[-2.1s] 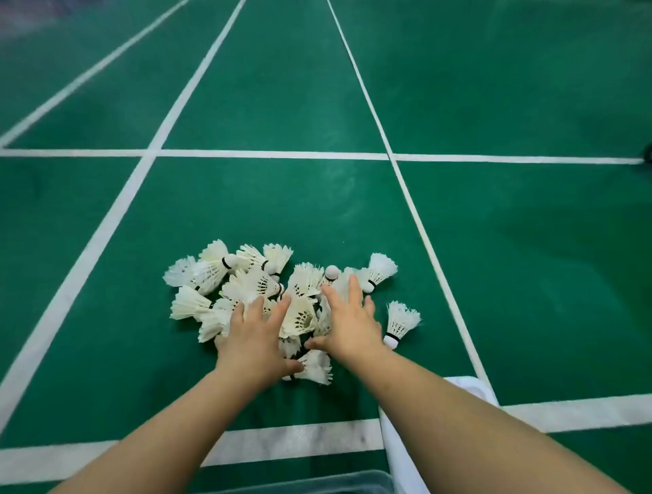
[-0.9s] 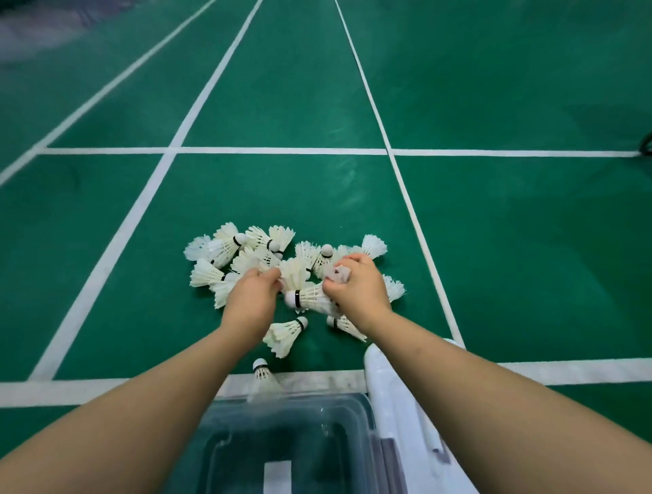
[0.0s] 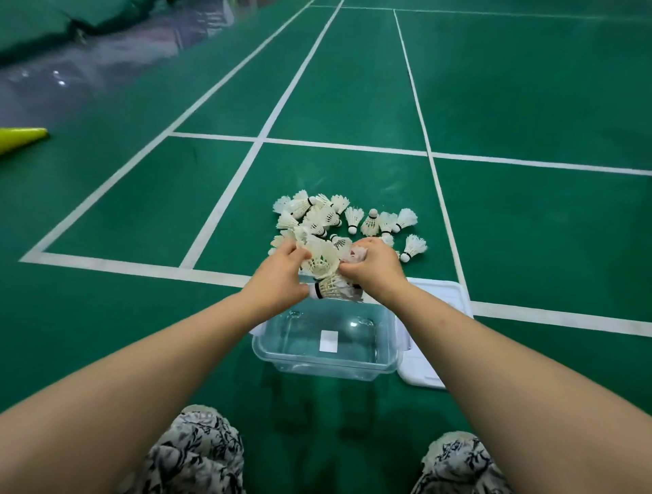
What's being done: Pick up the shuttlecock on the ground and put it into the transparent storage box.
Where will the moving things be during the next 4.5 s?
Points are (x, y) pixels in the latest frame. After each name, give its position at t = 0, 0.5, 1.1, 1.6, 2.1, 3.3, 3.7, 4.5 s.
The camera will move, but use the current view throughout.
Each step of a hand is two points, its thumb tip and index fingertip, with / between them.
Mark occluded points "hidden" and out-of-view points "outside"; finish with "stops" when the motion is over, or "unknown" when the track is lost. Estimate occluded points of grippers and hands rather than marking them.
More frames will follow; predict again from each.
white feather shuttlecock: (334, 288) (329, 286) (323, 283) (297, 310) (296, 314) (302, 319) stops
white feather shuttlecock: hidden hidden (290, 272) (307, 259) (307, 271) (344, 288) (347, 312) (313, 322)
cream feather shuttlecock: (321, 258) (318, 252) (282, 254) (295, 243) (302, 246) (321, 278) (305, 278) (297, 277)
cream feather shuttlecock: (283, 242) (279, 246) (248, 251) (268, 237) (273, 241) (284, 267) (271, 267) (266, 271)
left hand: (310, 282)/(310, 250) (306, 283)/(305, 247) (275, 279)/(263, 269) (291, 267)/(285, 254) (290, 276)/(290, 255) (311, 287)/(302, 278) (294, 293)/(286, 285) (290, 291)/(287, 286)
right hand: (338, 265)/(344, 254) (331, 268)/(335, 269) (332, 263)/(327, 273) (306, 309)/(303, 312) (286, 321)/(306, 314) (342, 296)/(351, 278) (340, 316)/(354, 302) (306, 322)/(325, 311)

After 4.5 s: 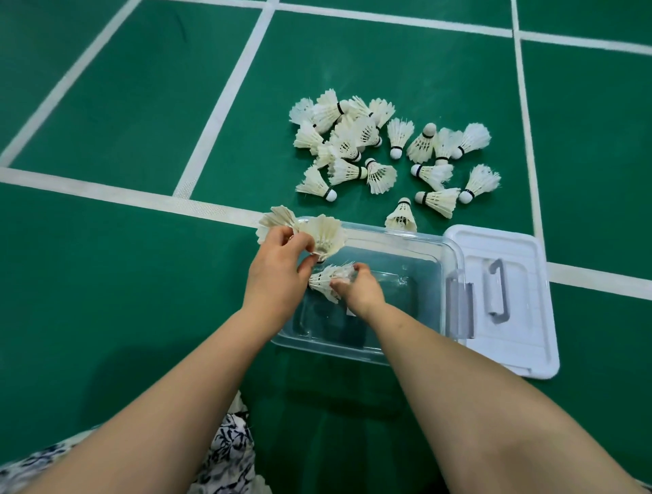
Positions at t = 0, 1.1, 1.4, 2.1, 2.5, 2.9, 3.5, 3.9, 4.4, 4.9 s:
cream feather shuttlecock: (323, 236) (394, 278) (407, 280) (374, 293) (359, 296) (356, 280) (361, 282) stops
cream feather shuttlecock: (278, 224) (357, 239) (341, 238) (302, 257) (301, 257) (301, 258) (306, 259) (353, 243) (400, 251) (418, 264)
left hand: (312, 254)/(307, 245) (379, 301)/(372, 283) (354, 304)/(367, 255) (332, 314)/(317, 265) (330, 314)/(316, 264) (328, 314)/(316, 261) (334, 305)/(323, 265) (389, 318)/(378, 265) (440, 327)/(434, 265) (372, 279)/(332, 234)
right hand: (330, 280)/(353, 265) (375, 300)/(388, 220) (394, 292)/(398, 243) (355, 303)/(381, 278) (345, 292)/(373, 280) (344, 277)/(369, 265) (357, 276)/(390, 254) (371, 281)/(375, 209) (383, 283)/(389, 215) (409, 286)/(432, 237)

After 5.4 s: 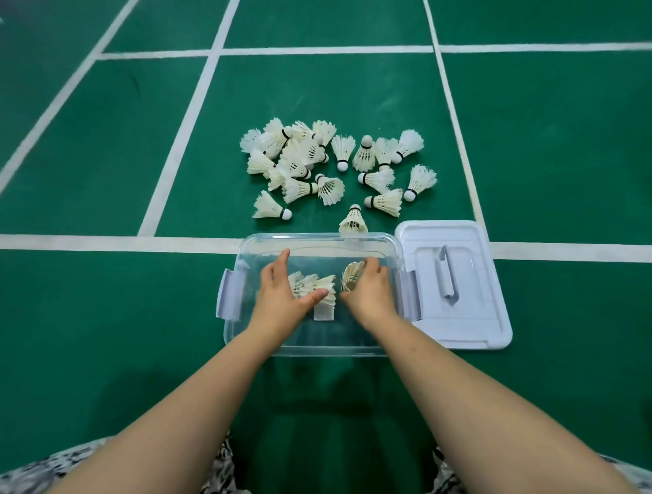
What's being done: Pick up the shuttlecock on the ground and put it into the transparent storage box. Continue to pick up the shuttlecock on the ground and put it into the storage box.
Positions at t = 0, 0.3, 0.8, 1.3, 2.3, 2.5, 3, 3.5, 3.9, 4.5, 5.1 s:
cream feather shuttlecock: (352, 276) (345, 277) (335, 282) (339, 284) stops
cream feather shuttlecock: (354, 221) (354, 221) (354, 221) (354, 221) (354, 221) (354, 221) (354, 221) (354, 206) (349, 196) (347, 206) (347, 205)
cream feather shuttlecock: (385, 203) (385, 203) (385, 203) (385, 203) (385, 203) (385, 203) (385, 203) (385, 203) (370, 199) (362, 208) (359, 209)
white feather shuttlecock: (329, 188) (329, 188) (329, 188) (329, 188) (329, 188) (329, 188) (329, 188) (329, 188) (339, 179) (342, 180) (351, 185)
left hand: (325, 286)/(287, 244) (326, 297)/(287, 257) (322, 298)/(291, 263) (324, 292)/(298, 252) (327, 201)/(325, 178) (335, 193)/(326, 158) (345, 205)/(331, 156) (346, 195)/(352, 181) (335, 190)/(336, 190) (343, 192)/(346, 180) (352, 192)/(365, 173)
right hand: (339, 293)/(363, 266) (327, 284)/(356, 273) (322, 280)/(353, 271) (329, 274)/(358, 265) (385, 197)/(374, 172) (395, 210)/(403, 167) (360, 218)/(384, 175) (373, 188)/(372, 171) (369, 183)/(369, 170) (366, 187)/(350, 183) (361, 190)/(348, 187)

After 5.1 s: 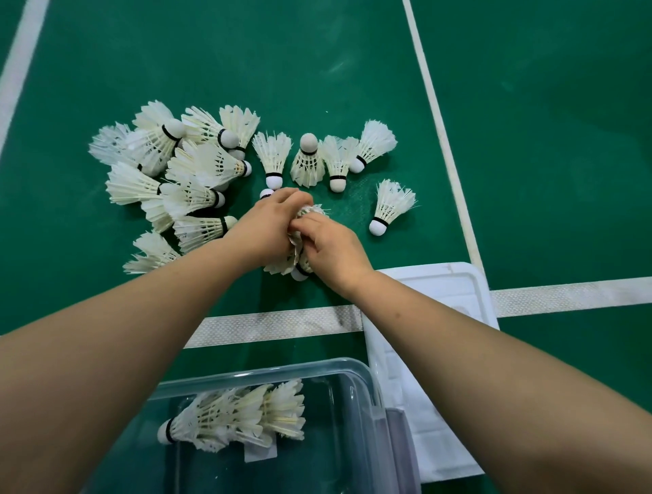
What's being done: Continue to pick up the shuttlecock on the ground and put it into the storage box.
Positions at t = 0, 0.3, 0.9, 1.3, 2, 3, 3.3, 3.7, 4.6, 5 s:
cream feather shuttlecock: (285, 255) (280, 252) (257, 241) (204, 271) outside (237, 445) (237, 434) (224, 437) (220, 429) (225, 448)
cream feather shuttlecock: (305, 266) (304, 263) (305, 269) (245, 317) outside hidden hidden hidden (265, 478) outside
bright white feather shuttlecock: (324, 206) (331, 204) (345, 199) stops
left hand: (292, 234)/(310, 200) (279, 236)/(288, 206) (230, 218)/(240, 216) (144, 256)/(156, 242) outside (189, 466)/(192, 446) (188, 449)/(191, 434) (176, 463)/(178, 447) (168, 455)/(171, 440) (170, 488)/(171, 470)
right hand: (304, 237)/(284, 229) (312, 233)/(299, 226) (319, 228)/(305, 220) (259, 241)/(252, 224) outside/(304, 477) (317, 452)/(285, 416) (311, 444)/(279, 409) (303, 441)/(275, 397) (280, 452)/(279, 378) outside/(280, 387)

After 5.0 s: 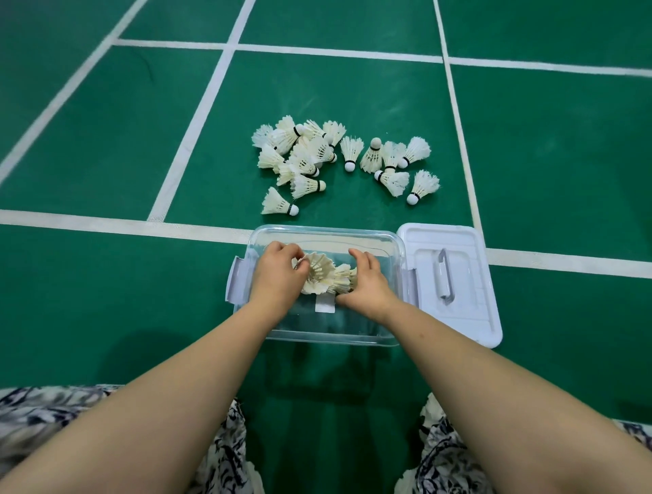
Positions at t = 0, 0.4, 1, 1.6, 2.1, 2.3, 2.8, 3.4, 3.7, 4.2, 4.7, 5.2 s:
cream feather shuttlecock: (318, 272) (317, 286) (331, 278) (292, 313) stops
white feather shuttlecock: hidden hidden (301, 277) (290, 263) (292, 259) (300, 266) (346, 284) (337, 293) (330, 304) (312, 315) stops
left hand: (304, 257)/(301, 257) (306, 269)/(304, 270) (309, 273)/(304, 269) (283, 262)/(287, 258) (285, 259)/(289, 260) (291, 260)/(293, 263) (334, 291)/(334, 294) (318, 279)/(318, 272) (293, 268)/(293, 262) (283, 268)/(283, 264) (295, 270)/(294, 264) (297, 224)/(286, 205)
right hand: (334, 298)/(350, 248) (302, 314)/(309, 251) (317, 292)/(332, 259) (292, 320)/(300, 298) (292, 331)/(300, 310) (294, 326)/(306, 297) (326, 308)/(340, 247) (332, 309)/(344, 276) (318, 313)/(334, 286) (297, 308)/(311, 302) (304, 308)/(320, 302) (331, 237)/(343, 216)

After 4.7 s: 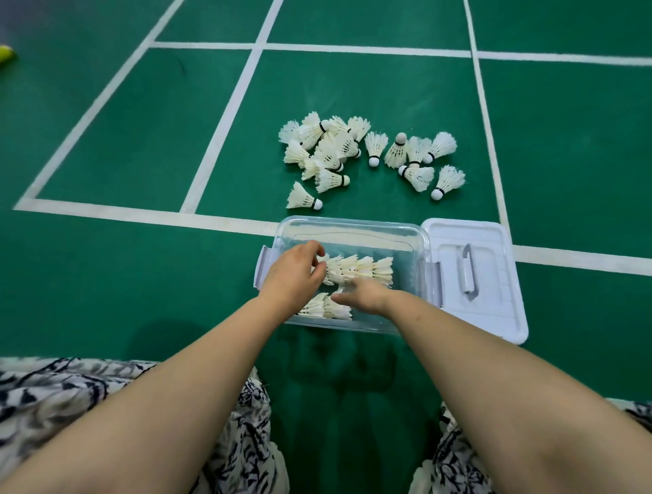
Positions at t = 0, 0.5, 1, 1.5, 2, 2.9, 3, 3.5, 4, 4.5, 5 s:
white feather shuttlecock: (303, 199) (303, 199) (303, 199) (303, 199) (323, 202) (319, 182) (318, 184) (324, 270) (318, 327) (318, 315) (317, 307)
white feather shuttlecock: (326, 163) (326, 163) (326, 163) (326, 163) (331, 161) (324, 133) (325, 131) (345, 189) (348, 254) (358, 274) (357, 291)
cream feather shuttlecock: hidden hidden (312, 155) hidden hidden (303, 119) (302, 114) (303, 177) (314, 239) (321, 250) (321, 244)
white feather shuttlecock: (345, 147) (345, 147) (345, 147) (345, 147) (346, 143) (357, 167) stops
left hand: (323, 257)/(322, 252) (327, 211)/(316, 193) (314, 171)/(303, 156) (330, 179)/(317, 155) (330, 171)/(331, 168) (321, 141)/(318, 141) (322, 142)/(320, 141) (333, 206)/(329, 200) (335, 265)/(336, 248) (304, 259)/(327, 228) (309, 254)/(321, 230)
right hand: (329, 296)/(345, 291) (360, 225)/(371, 206) (344, 178)/(352, 166) (334, 185)/(340, 175) (344, 184)/(349, 176) (353, 177)/(359, 163) (349, 171)/(357, 153) (347, 206)/(351, 175) (355, 271)/(358, 264) (361, 276)/(365, 272) (366, 298)/(362, 298)

